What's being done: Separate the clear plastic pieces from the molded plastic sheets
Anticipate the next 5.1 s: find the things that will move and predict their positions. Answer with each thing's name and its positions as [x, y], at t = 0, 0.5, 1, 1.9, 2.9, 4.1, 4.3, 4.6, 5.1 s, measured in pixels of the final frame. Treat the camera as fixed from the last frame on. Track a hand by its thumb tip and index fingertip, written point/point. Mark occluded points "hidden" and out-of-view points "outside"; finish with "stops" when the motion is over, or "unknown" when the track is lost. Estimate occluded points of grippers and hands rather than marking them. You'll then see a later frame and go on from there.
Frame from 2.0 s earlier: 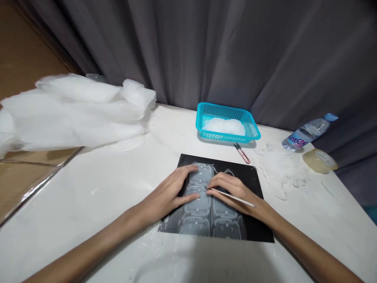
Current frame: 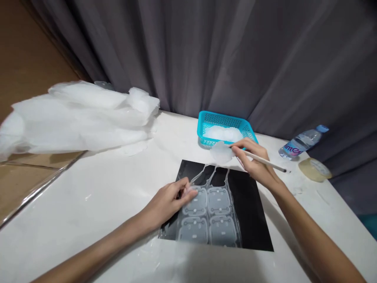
white pen-style craft knife: [260, 160] [256, 163] [229, 191] [236, 177] [252, 190] [239, 196] [236, 194] [233, 187] [246, 177]
clear plastic piece: [221, 153] [197, 175] [192, 175] [189, 173] [201, 186] [217, 120] hidden hidden hidden
left hand: [197, 192]/[188, 199] [205, 178]/[203, 178] [204, 176]/[197, 178] [197, 167]/[194, 172] [190, 165]/[212, 183] [225, 118]/[220, 115] [220, 151]/[219, 144] [206, 210]/[211, 177] [206, 203]/[212, 173]
right hand: [237, 146]/[234, 149] [227, 160]/[218, 160] [207, 181]/[204, 183] [224, 164]/[223, 163] [238, 171]/[236, 173] [230, 175]/[222, 173] [228, 174]/[223, 172] [228, 172]/[226, 171] [234, 166]/[234, 170]

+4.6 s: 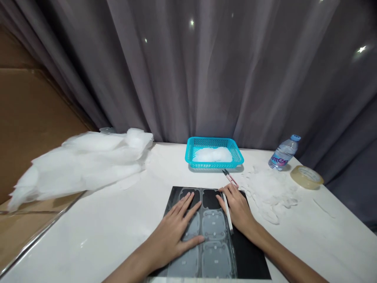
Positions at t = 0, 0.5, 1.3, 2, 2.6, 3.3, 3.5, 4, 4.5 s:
white pen-style craft knife: [227, 210] [237, 198] [244, 230] [243, 236] [242, 242] [240, 252] [237, 226] [242, 198] [241, 207]
clear plastic piece: [214, 224] [214, 224] [214, 224] [214, 224] [214, 224] [214, 224] [212, 207] [215, 195] [204, 197]
left hand: [200, 240]/[202, 203] [199, 232]/[204, 198] [217, 235]/[217, 208] [217, 235]/[219, 206] [218, 235]/[219, 206] [216, 235]/[214, 197] [216, 235]/[209, 189] [216, 225]/[206, 182] [213, 195]/[208, 196]
right hand: [220, 194]/[218, 193] [223, 187]/[224, 191] [224, 225]/[219, 223] [223, 230]/[220, 228] [221, 230]/[219, 229] [219, 230]/[213, 223] [219, 208]/[216, 208] [224, 193]/[221, 195] [222, 194]/[218, 196]

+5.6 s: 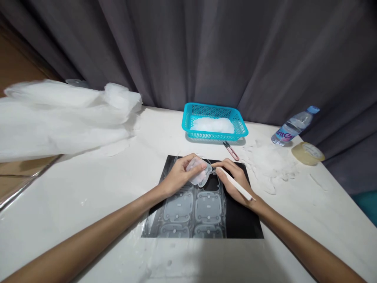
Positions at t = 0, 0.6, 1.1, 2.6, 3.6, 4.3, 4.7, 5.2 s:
white pen-style craft knife: [235, 183] [232, 185] [232, 185] [243, 194] [244, 201] [245, 194] [246, 190] [240, 189]
clear molded plastic sheet: [194, 204] [195, 204] [196, 201] [196, 203] [197, 204] [198, 203] [196, 201] [193, 196]
clear plastic piece: [200, 172] [199, 172] [192, 171] [200, 181] [202, 185] [203, 184] [200, 177] [199, 118]
left hand: [208, 165]/[203, 169] [211, 171]/[203, 170] [203, 166]/[197, 167] [208, 168]/[205, 182] [196, 149]/[215, 180] [197, 149]/[214, 169] [203, 162]/[210, 166] [207, 106]/[206, 107]
right hand: [218, 170]/[212, 170] [212, 173]/[213, 178] [221, 169]/[218, 170] [225, 174]/[217, 174] [224, 178]/[215, 181] [227, 173]/[216, 176] [226, 169]/[215, 174] [223, 170]/[212, 174]

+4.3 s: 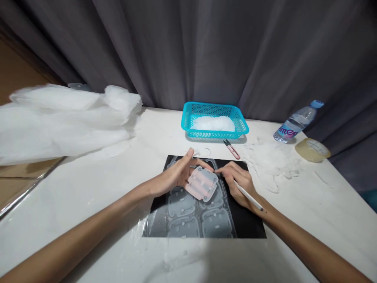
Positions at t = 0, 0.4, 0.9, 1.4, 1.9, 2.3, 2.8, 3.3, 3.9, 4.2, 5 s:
white pen-style craft knife: [246, 193] [246, 189] [240, 188] [238, 187] [231, 210] [224, 204] [215, 206] [215, 208] [215, 218] [215, 219] [222, 190]
clear molded plastic sheet: [197, 202] [196, 201] [193, 196] [194, 199] [195, 203] [199, 205] [200, 206] [200, 206] [201, 207] [200, 208] [194, 208]
clear plastic piece: [202, 183] [200, 176] [198, 116] hidden hidden hidden hidden hidden hidden hidden hidden
left hand: [195, 148]/[214, 168] [201, 161]/[210, 165] [205, 104]/[205, 105] [184, 187]/[187, 164] [186, 208]/[194, 171] [191, 213]/[199, 174] [185, 214]/[195, 175] [189, 210]/[196, 179] [189, 212]/[194, 181] [188, 213]/[190, 168] [191, 195]/[191, 168]
right hand: [226, 172]/[216, 175] [226, 168]/[215, 173] [222, 169]/[212, 173] [216, 174]/[213, 177] [207, 194]/[202, 199] [202, 200]/[195, 195] [195, 203]/[191, 201] [192, 202]/[191, 202] [193, 202]/[194, 203] [191, 202]/[188, 193] [199, 185]/[191, 181]

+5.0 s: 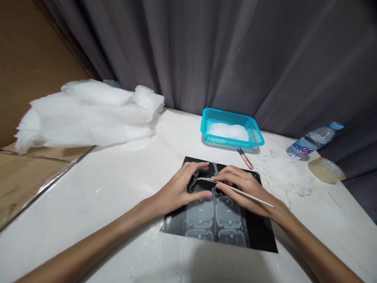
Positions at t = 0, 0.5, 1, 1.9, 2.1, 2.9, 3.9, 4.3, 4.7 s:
white pen-style craft knife: [244, 194] [241, 200] [238, 205] [237, 209] [237, 209] [243, 203] [239, 196] [235, 202] [237, 203]
clear plastic piece: [206, 180] [205, 183] [203, 185] [203, 187] [203, 188] [203, 181] [209, 185] [202, 183] [203, 186]
left hand: [210, 195]/[210, 169] [210, 185]/[208, 186] [210, 184]/[203, 188] [209, 181]/[199, 188] [209, 181]/[199, 189] [210, 172]/[202, 180] [214, 192]/[208, 187] [208, 184]/[202, 181] [212, 185]/[202, 188]
right hand: [221, 187]/[213, 182] [221, 186]/[216, 181] [218, 187]/[214, 187] [218, 188]/[213, 189] [218, 187]/[212, 188] [228, 180]/[222, 178] [221, 179]/[215, 178] [216, 187]/[212, 186] [218, 186]/[213, 187]

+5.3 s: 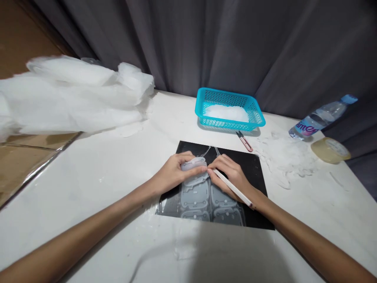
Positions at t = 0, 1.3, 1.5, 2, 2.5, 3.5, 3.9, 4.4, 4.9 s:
white pen-style craft knife: [232, 187] [230, 189] [234, 192] [237, 189] [241, 184] [235, 179] stops
left hand: [207, 168]/[200, 174] [202, 164]/[197, 168] [202, 165]/[198, 169] [204, 170]/[199, 170] [203, 167]/[196, 169] [205, 166]/[189, 172] [207, 169]/[202, 167] [206, 169]/[200, 169] [205, 166]/[194, 170]
right hand: [211, 170]/[207, 174] [208, 177]/[206, 169] [209, 176]/[207, 175] [215, 171]/[211, 175] [212, 169]/[208, 179] [203, 177]/[211, 181] [205, 175]/[207, 181] [205, 175]/[211, 183] [207, 174]/[214, 182]

